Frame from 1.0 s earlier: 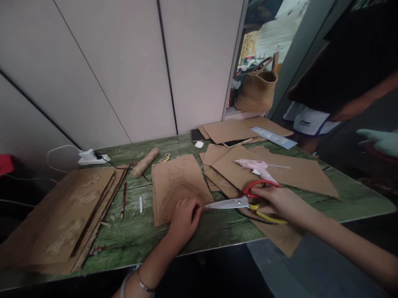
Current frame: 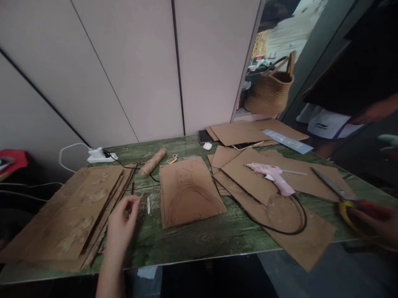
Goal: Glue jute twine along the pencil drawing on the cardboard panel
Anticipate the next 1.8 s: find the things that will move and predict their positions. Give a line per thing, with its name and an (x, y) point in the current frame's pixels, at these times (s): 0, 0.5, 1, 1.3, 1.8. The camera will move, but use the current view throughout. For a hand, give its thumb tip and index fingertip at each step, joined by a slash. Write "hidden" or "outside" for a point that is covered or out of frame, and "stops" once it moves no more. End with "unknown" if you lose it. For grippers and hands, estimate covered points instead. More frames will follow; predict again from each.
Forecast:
large scissors with red and yellow handles: (311, 205) (345, 203) stops
pink hot glue gun: (271, 173) (271, 173) (257, 173) (245, 172) (192, 202)
left hand: (138, 201)/(138, 201) (150, 215)/(151, 213) (155, 218)/(157, 215) (156, 220)/(161, 219) (154, 220)/(164, 220)

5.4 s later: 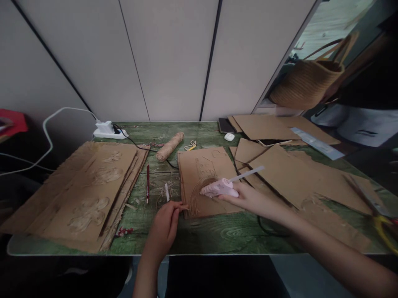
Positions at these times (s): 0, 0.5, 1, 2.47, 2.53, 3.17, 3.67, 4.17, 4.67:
pink hot glue gun: hidden (224, 184) (228, 180) (241, 181) (241, 181) (263, 163) (288, 166) (297, 170) (297, 170)
left hand: (178, 209)/(187, 209) (179, 209)/(187, 208) (178, 209)/(187, 208) (178, 208)/(187, 207) (178, 208)/(187, 207) (178, 208)/(186, 207) (177, 208)/(184, 205) (209, 206)/(217, 204) (190, 210)/(202, 207)

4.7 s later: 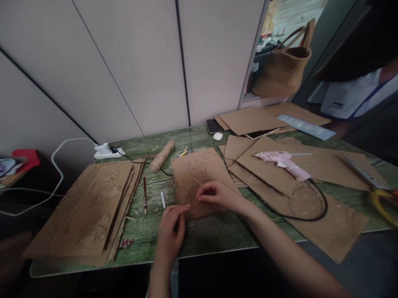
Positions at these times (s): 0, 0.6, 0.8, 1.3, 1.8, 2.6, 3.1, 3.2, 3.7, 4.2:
cut strand of jute twine: (198, 184) (193, 188) (194, 189) (191, 199) (187, 200) (191, 201) (184, 202) (186, 202) (189, 201) (188, 198)
left hand: (182, 215)/(192, 210) (181, 225)/(190, 215) (186, 227)/(195, 218) stops
right hand: (195, 200)/(196, 202) (198, 201)/(198, 201) (200, 201)/(198, 201) (193, 206)/(193, 204) (188, 201)/(188, 201) (196, 204)/(193, 205) (186, 205)/(187, 205) (189, 204)/(188, 204) (193, 208)/(192, 207) (193, 205)/(191, 205)

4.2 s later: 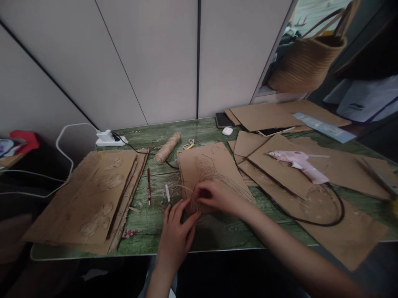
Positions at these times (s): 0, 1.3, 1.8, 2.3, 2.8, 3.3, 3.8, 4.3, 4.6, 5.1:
cut strand of jute twine: (194, 193) (200, 185) (198, 185) (201, 182) (199, 183) (204, 180) (202, 180) (203, 179) (203, 178) (209, 175)
left hand: (190, 221)/(200, 212) (189, 221)/(197, 214) (192, 214)/(197, 203) (195, 207)/(200, 199) (198, 205)/(202, 198) (197, 200)/(202, 194) (200, 198)/(205, 190) (201, 198)/(204, 190) (202, 200)/(204, 192) (203, 194)/(206, 184)
right hand: (199, 199)/(197, 200) (203, 192)/(204, 193) (200, 192)/(203, 194) (205, 187)/(204, 187) (203, 187)/(203, 189) (208, 183)/(207, 184) (206, 181)/(205, 184) (208, 179)/(208, 181) (209, 178)/(208, 179) (213, 177)/(213, 180)

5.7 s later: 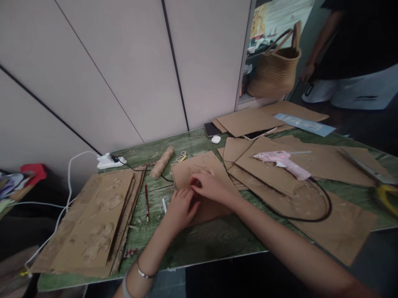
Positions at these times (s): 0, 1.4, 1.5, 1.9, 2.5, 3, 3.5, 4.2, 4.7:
roll of jute twine: (162, 162) (202, 190) (193, 191) (159, 189) (118, 174) (116, 145) (163, 151) (162, 155) (162, 155)
left hand: (196, 201)/(198, 198) (184, 202)/(186, 180) (176, 199)/(177, 176) (141, 194)/(146, 181) (104, 177)/(105, 175) (108, 155)/(115, 151) (163, 155)/(161, 152) (195, 182)/(199, 180) (196, 188)/(201, 189)
right hand: (193, 186)/(191, 186) (196, 167)/(197, 173) (204, 160)/(203, 167) (229, 141)/(225, 147) (249, 134)/(249, 141) (241, 139)/(236, 140) (220, 152)/(220, 146) (214, 178)/(198, 177) (215, 186)/(217, 185)

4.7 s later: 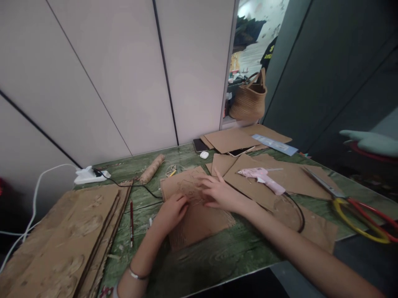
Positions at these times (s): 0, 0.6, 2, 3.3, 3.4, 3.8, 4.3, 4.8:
left hand: (186, 206)/(191, 206) (186, 206)/(191, 208) (192, 205)/(189, 201) (197, 205)/(196, 197) (198, 205)/(196, 197) (196, 206)/(198, 203) (205, 219)/(210, 207) (217, 229)/(220, 225)
right hand: (205, 202)/(206, 201) (203, 201)/(203, 203) (199, 204)/(201, 206) (209, 207)/(209, 209) (208, 206)/(209, 209) (215, 210)/(215, 210) (226, 212)/(220, 211) (219, 254)/(236, 255)

